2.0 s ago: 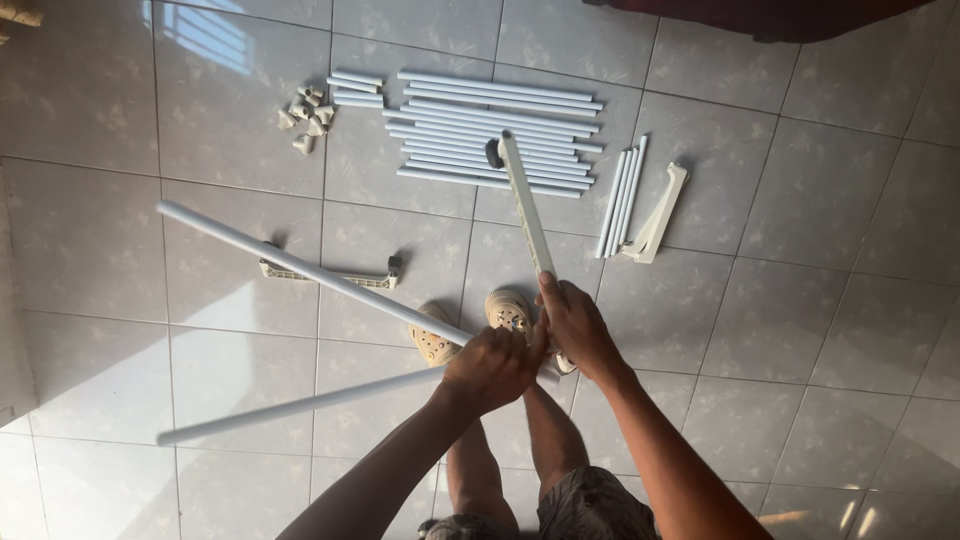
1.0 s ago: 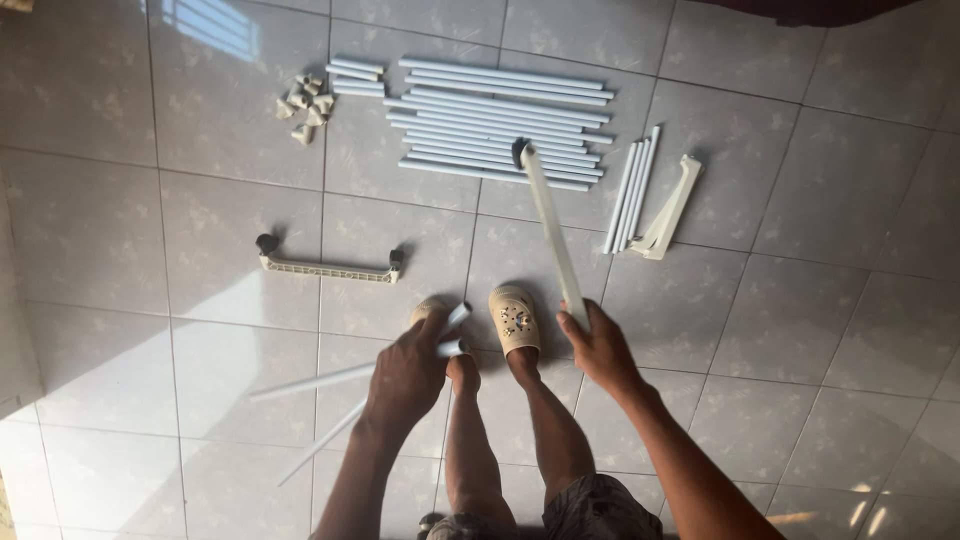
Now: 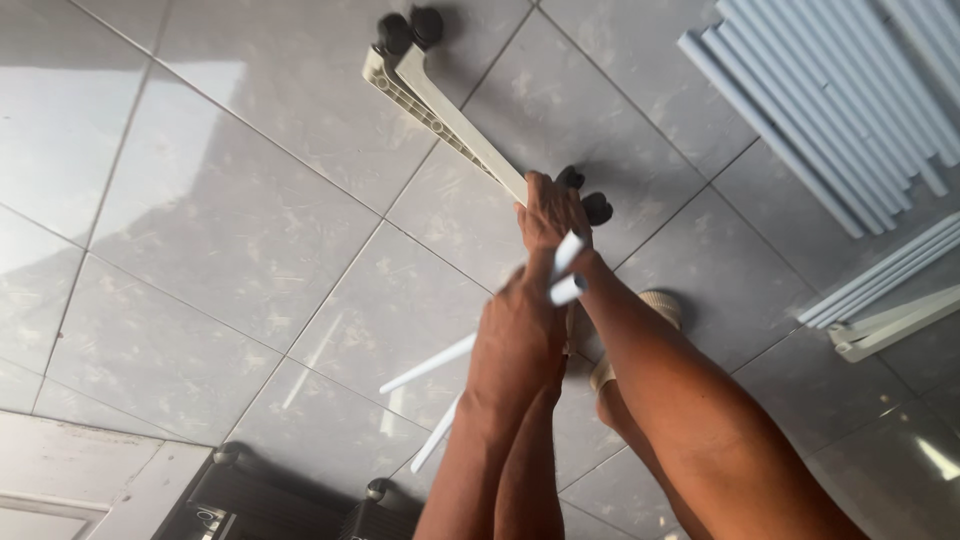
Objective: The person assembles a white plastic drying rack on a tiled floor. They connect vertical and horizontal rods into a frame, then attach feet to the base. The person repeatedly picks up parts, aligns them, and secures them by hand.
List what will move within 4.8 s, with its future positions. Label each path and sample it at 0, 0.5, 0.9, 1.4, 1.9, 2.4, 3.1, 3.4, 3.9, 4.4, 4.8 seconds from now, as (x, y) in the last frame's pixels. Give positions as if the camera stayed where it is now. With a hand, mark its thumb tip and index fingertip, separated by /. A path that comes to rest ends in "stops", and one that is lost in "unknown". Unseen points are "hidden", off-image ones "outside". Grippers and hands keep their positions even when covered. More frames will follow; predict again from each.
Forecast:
pair of white rods: (477, 354) (593, 228) (666, 207) (678, 173) (711, 200) stops
cream plastic base bar: (473, 138) (521, 182) (521, 182) (521, 182) (521, 182) (508, 183) (740, 351) outside outside outside outside
black caster wheel: (426, 25) (480, 103) (480, 103) (480, 103) (480, 103) (492, 97) (939, 230) hidden hidden hidden hidden
black caster wheel: (595, 208) hidden hidden hidden (572, 250) (575, 267) (623, 443) (658, 486) outside outside outside
left hand: (551, 294)/(548, 247) (628, 137)/(620, 146) (636, 130)/(636, 142) (628, 129)/(621, 133) (513, 234)/(476, 247) (527, 239)/(507, 244) (599, 383)/(575, 361) (665, 380)/(638, 331) (751, 379)/(721, 371) (719, 396)/(690, 360) (368, 302)/(390, 287)
right hand: (515, 209)/(527, 183) (601, 218)/(576, 214) (696, 252)/(700, 241) (703, 195)/(715, 172) (667, 228)/(684, 197) (586, 250)/(603, 217) (703, 244)/(697, 192) (748, 345)/(730, 310) (790, 405)/(820, 383) (780, 418)/(794, 439) outside

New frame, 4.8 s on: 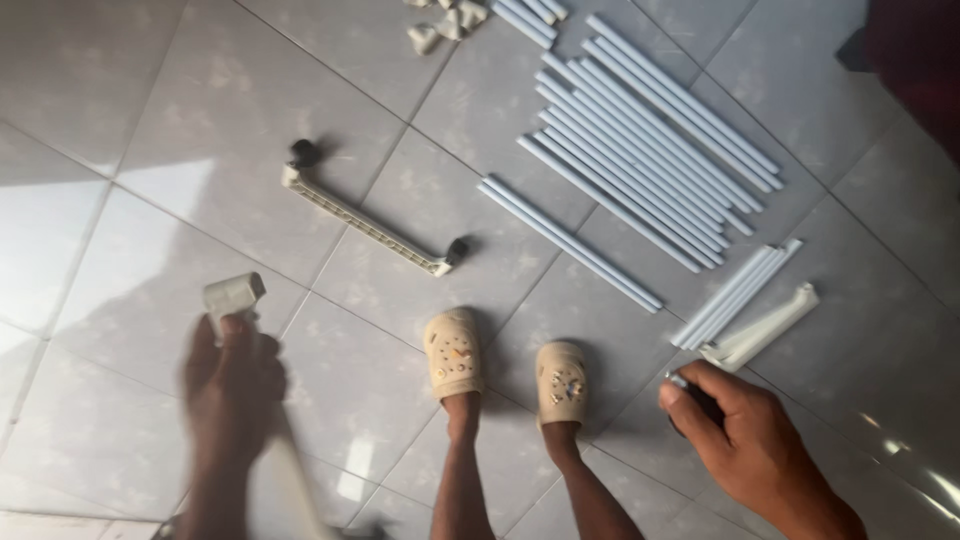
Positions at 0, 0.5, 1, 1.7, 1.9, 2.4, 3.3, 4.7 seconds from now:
cream plastic base bar: (274, 428) (326, 389) (345, 361) (296, 278) (295, 281) (280, 245) (144, 265) (312, 240)
cream plastic base bar: (365, 225) (365, 225) (365, 225) (365, 225) (365, 225) (365, 225) (365, 225) (341, 215)
black caster wheel: (693, 399) (494, 351) (412, 241) (360, 186) stops
black caster wheel: (442, 489) (447, 450) (451, 420) (391, 319) (433, 344) (386, 339) (503, 359) (424, 195)
left hand: (234, 302)/(257, 294) (291, 309)/(317, 306) (345, 293)/(370, 298) (270, 228)/(303, 232) (250, 225)/(287, 228) (346, 295)/(360, 296) (217, 307)/(219, 315) (375, 256)/(370, 270)
right hand: (640, 358)/(652, 357) (498, 355)/(502, 349) (438, 250)/(448, 226) (420, 275)/(418, 238) (432, 376)/(440, 351) (385, 370)/(406, 350) (500, 369)/(508, 367) (450, 266)/(440, 255)

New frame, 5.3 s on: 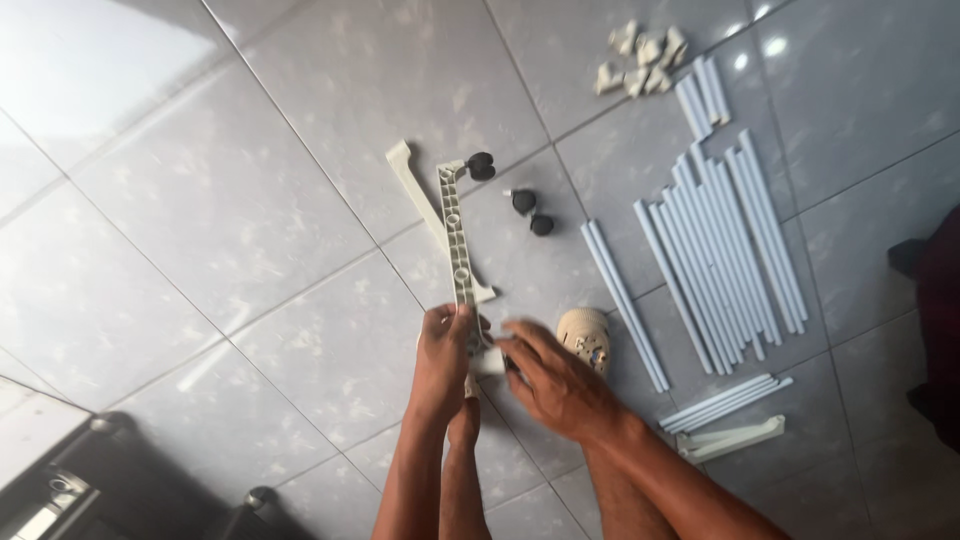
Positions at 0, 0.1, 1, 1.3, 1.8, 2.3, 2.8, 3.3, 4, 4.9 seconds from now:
cream plastic base bar: (458, 258) (452, 264) (421, 272) (323, 270) (435, 259) (444, 272) (486, 494) outside (339, 505) (446, 314)
black caster wheel: (511, 360) (515, 387) (542, 508) (583, 409) (524, 233) (507, 222) stops
black caster wheel: (480, 166) (475, 123) (499, 106) (339, 59) (459, 163) (488, 178) (590, 340) (600, 439) (705, 430) (562, 190)
left hand: (466, 308)/(467, 310) (463, 321)/(463, 309) (430, 378)/(406, 356) (377, 344)/(380, 344) (457, 321)/(449, 320) (459, 366)/(451, 355) (497, 449)/(491, 417) (547, 385)/(541, 382) (392, 323)/(401, 328) (420, 250)/(412, 242)
right hand: (508, 373)/(500, 340) (503, 400)/(500, 363) (526, 498)/(540, 488) (569, 388)/(569, 394) (515, 230)/(522, 233) (522, 214)/(533, 193) (551, 350)/(553, 329) (549, 418)/(585, 412) (639, 402)/(648, 410) (556, 196)/(573, 172)

